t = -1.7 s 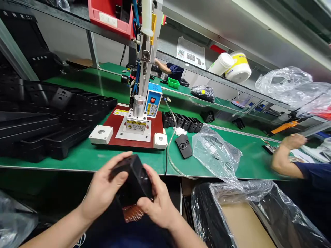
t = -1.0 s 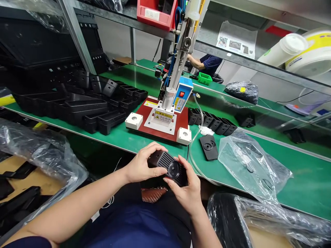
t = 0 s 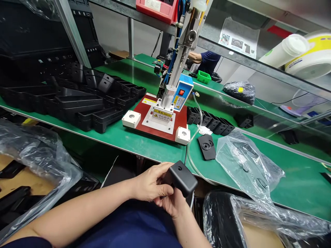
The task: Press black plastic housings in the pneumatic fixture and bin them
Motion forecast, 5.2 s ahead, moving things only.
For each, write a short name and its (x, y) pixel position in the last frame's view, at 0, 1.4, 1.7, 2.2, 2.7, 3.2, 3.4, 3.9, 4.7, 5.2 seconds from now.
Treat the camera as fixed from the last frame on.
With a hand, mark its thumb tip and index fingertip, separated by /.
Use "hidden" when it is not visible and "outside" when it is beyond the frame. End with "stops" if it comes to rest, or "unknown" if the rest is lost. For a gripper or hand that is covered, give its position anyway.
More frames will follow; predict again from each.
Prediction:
black plastic housing with grille: (180, 179) (175, 87) (170, 89) stops
thin black ring: hidden hidden hidden hidden hidden (222, 127) (182, 90) hidden hidden hidden
left hand: (175, 193)/(183, 170) (167, 76)/(170, 77) (159, 80)/(166, 80) (144, 142)/(148, 133) (156, 150)/(158, 150) (152, 150)/(157, 149) (150, 148)/(155, 148) (148, 148)/(153, 150) (135, 125)/(137, 118) (137, 126)/(135, 115)
right hand: (172, 174)/(156, 182) (182, 87)/(181, 85) (180, 88)/(179, 87) (229, 149)/(221, 149) unknown

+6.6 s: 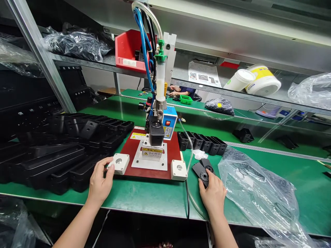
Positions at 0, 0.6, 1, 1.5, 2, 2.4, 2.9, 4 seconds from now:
black cover plate with round opening: (202, 174) (202, 175) (201, 175) (202, 175) (201, 175) (202, 175) (204, 173) (168, 182)
left hand: (113, 165)/(113, 160) (112, 166)/(112, 160) (112, 166)/(112, 160) (112, 166)/(112, 160) (112, 166)/(112, 160) (113, 166)/(112, 160) (112, 166)/(112, 160) (158, 207)/(160, 170)
right hand: (203, 178)/(207, 170) (202, 178)/(206, 170) (202, 179)/(206, 170) (202, 179)/(206, 170) (202, 179)/(206, 170) (202, 179)/(206, 170) (202, 177)/(209, 170) (172, 189)/(190, 158)

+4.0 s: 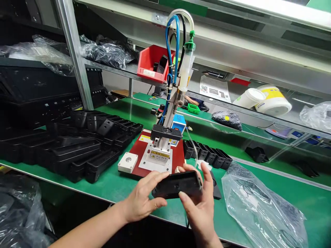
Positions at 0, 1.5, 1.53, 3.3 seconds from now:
black cover plate with round opening: (177, 185) (167, 126) (167, 126) hidden
left hand: (165, 207)/(169, 173) (158, 123)/(163, 122) (158, 123)/(163, 122) unknown
right hand: (180, 193)/(198, 167) (180, 127)/(173, 128) (180, 127)/(172, 128) unknown

